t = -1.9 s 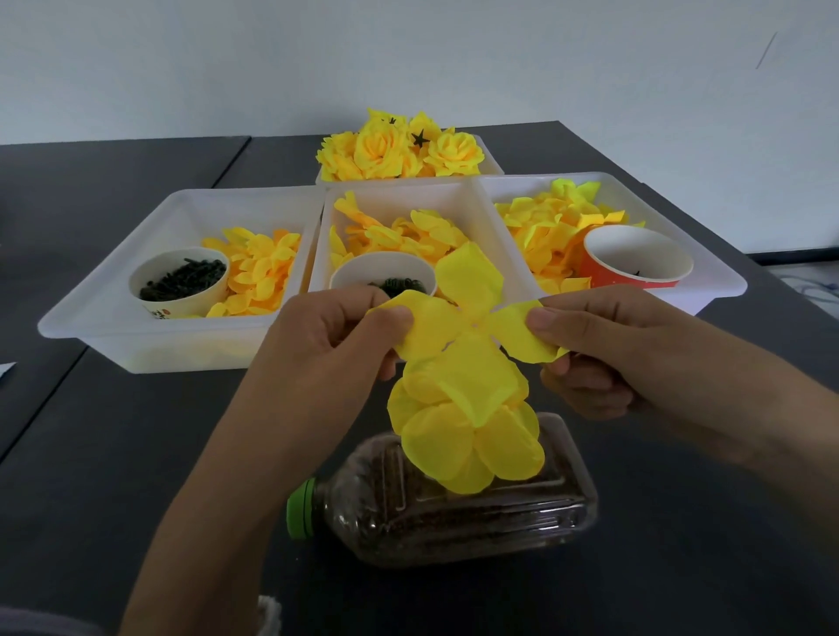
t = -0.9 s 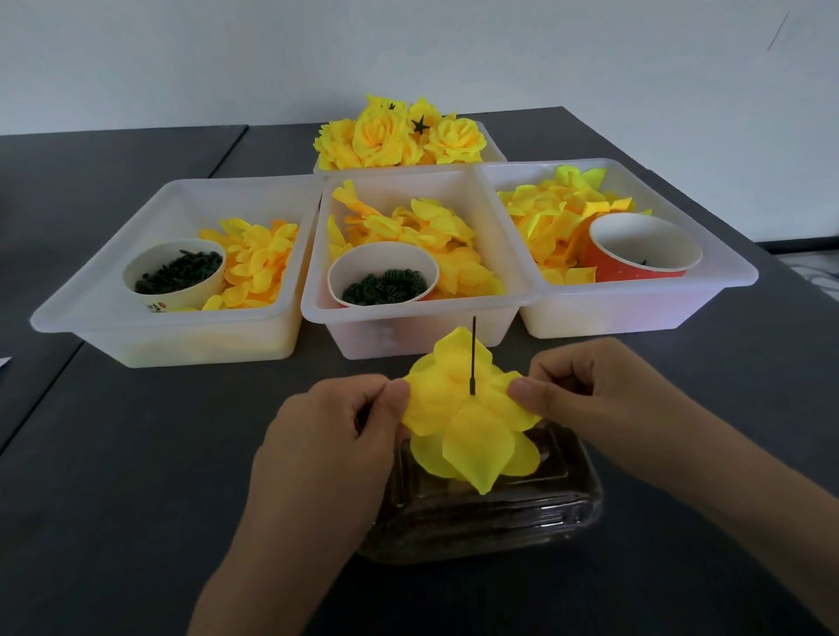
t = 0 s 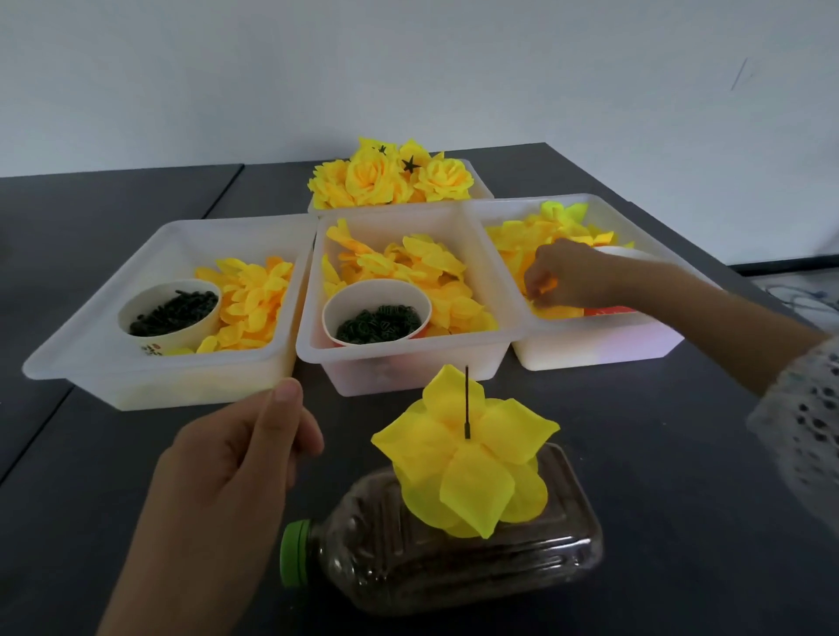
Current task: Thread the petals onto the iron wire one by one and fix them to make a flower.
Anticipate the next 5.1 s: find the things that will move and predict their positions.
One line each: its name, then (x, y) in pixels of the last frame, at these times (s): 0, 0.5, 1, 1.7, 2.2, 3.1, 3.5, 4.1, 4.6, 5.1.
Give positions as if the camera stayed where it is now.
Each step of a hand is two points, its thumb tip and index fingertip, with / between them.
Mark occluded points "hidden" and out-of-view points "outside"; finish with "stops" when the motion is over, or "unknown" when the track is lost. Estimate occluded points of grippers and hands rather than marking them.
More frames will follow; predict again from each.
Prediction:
yellow four-lobed petal layer: hidden (522, 268) (466, 370) (464, 387) (468, 369) (465, 444) (468, 457) stops
yellow four-lobed petal layer: hidden hidden hidden hidden hidden hidden hidden (542, 164) (426, 381) (450, 356)
left hand: (279, 385)/(324, 437) (373, 383)/(440, 359) (416, 371)/(386, 462) (398, 410)/(422, 476) (412, 379)/(427, 470) (405, 494)/(429, 529) (355, 456)/(344, 546) (333, 433)/(353, 476) (329, 327)/(410, 405) (370, 322)/(340, 423)
right hand: (532, 300)/(528, 300) (562, 225)/(613, 217) (491, 290)/(543, 360) (490, 320)/(522, 380) (492, 307)/(521, 369) (490, 385)/(509, 425) (542, 265)/(510, 243) (562, 164)/(529, 225) (518, 338)/(416, 282) (502, 284)/(537, 368)

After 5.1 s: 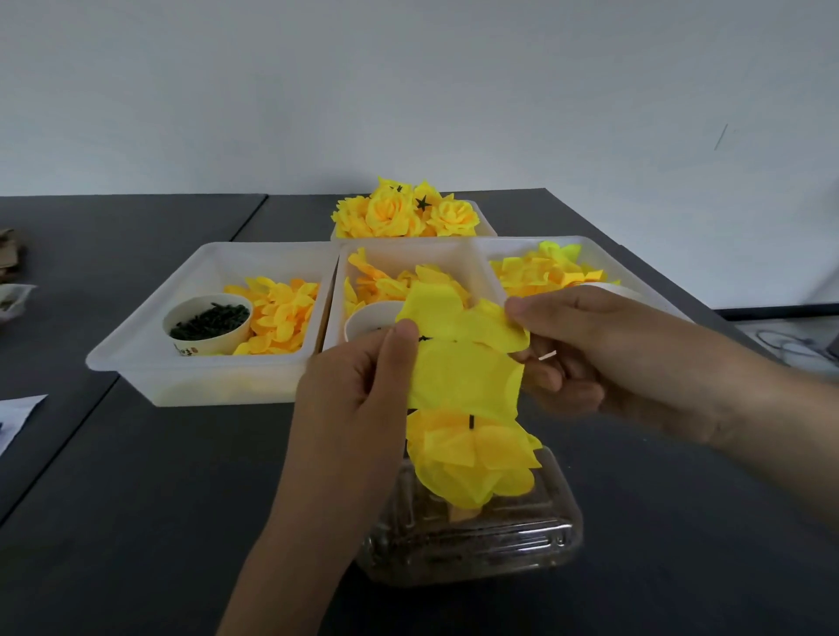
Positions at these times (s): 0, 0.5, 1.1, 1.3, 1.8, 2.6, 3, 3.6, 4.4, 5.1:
yellow four-lobed petal layer: (464, 348) (467, 378) (472, 374) (472, 366) (471, 377) (472, 409) (470, 419) (469, 430) (477, 431) (477, 431)
left hand: (411, 317)/(379, 396) (405, 367)/(419, 439) (415, 356)/(432, 413) (415, 351)/(415, 423) (421, 361)/(433, 409) (423, 386)/(411, 447) (431, 402)/(415, 456) (428, 428)/(408, 478) (361, 396)/(358, 459) (495, 530)/(503, 427)
right hand: (503, 299)/(527, 360) (502, 342)/(512, 396) (511, 336)/(530, 391) (512, 330)/(535, 387) (504, 351)/(531, 401) (506, 375)/(538, 423) (498, 399)/(531, 444) (495, 415)/(521, 456) (501, 417)/(518, 406) (600, 322)/(591, 326)

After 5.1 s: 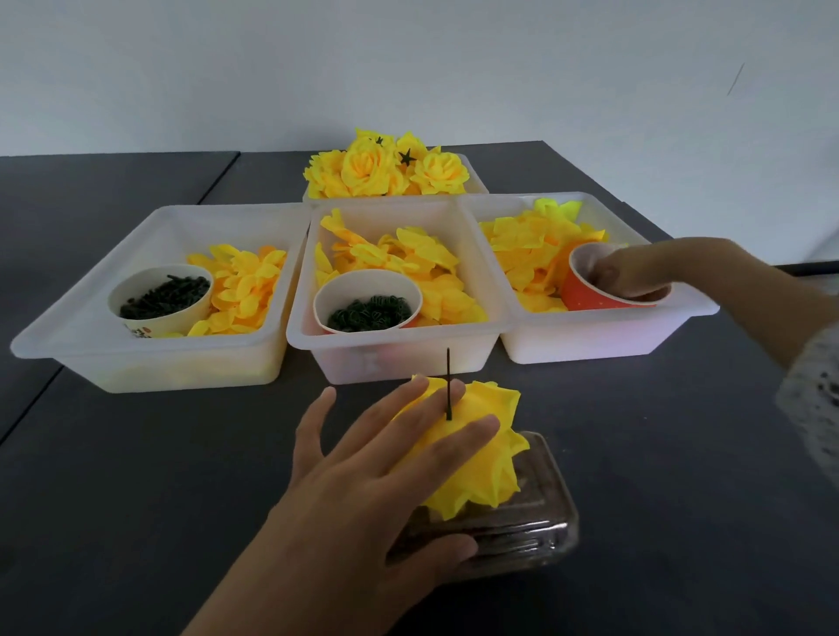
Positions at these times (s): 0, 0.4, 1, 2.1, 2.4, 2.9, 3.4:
green star-shaped sepal: hidden hidden (605, 230) (448, 363) (438, 405) (442, 419) (448, 431)
left hand: (477, 547)/(489, 421) (470, 540)/(488, 419) (473, 536)/(490, 419) (482, 535)/(499, 412) (478, 531)/(498, 416) (481, 536)/(494, 428) (355, 430)/(396, 428)
right hand: (602, 289)/(591, 293) (593, 281)/(594, 284) (599, 216)/(613, 241) (403, 329)/(460, 361) (416, 361)/(436, 360) (427, 406)/(444, 410) (421, 426)/(441, 420)

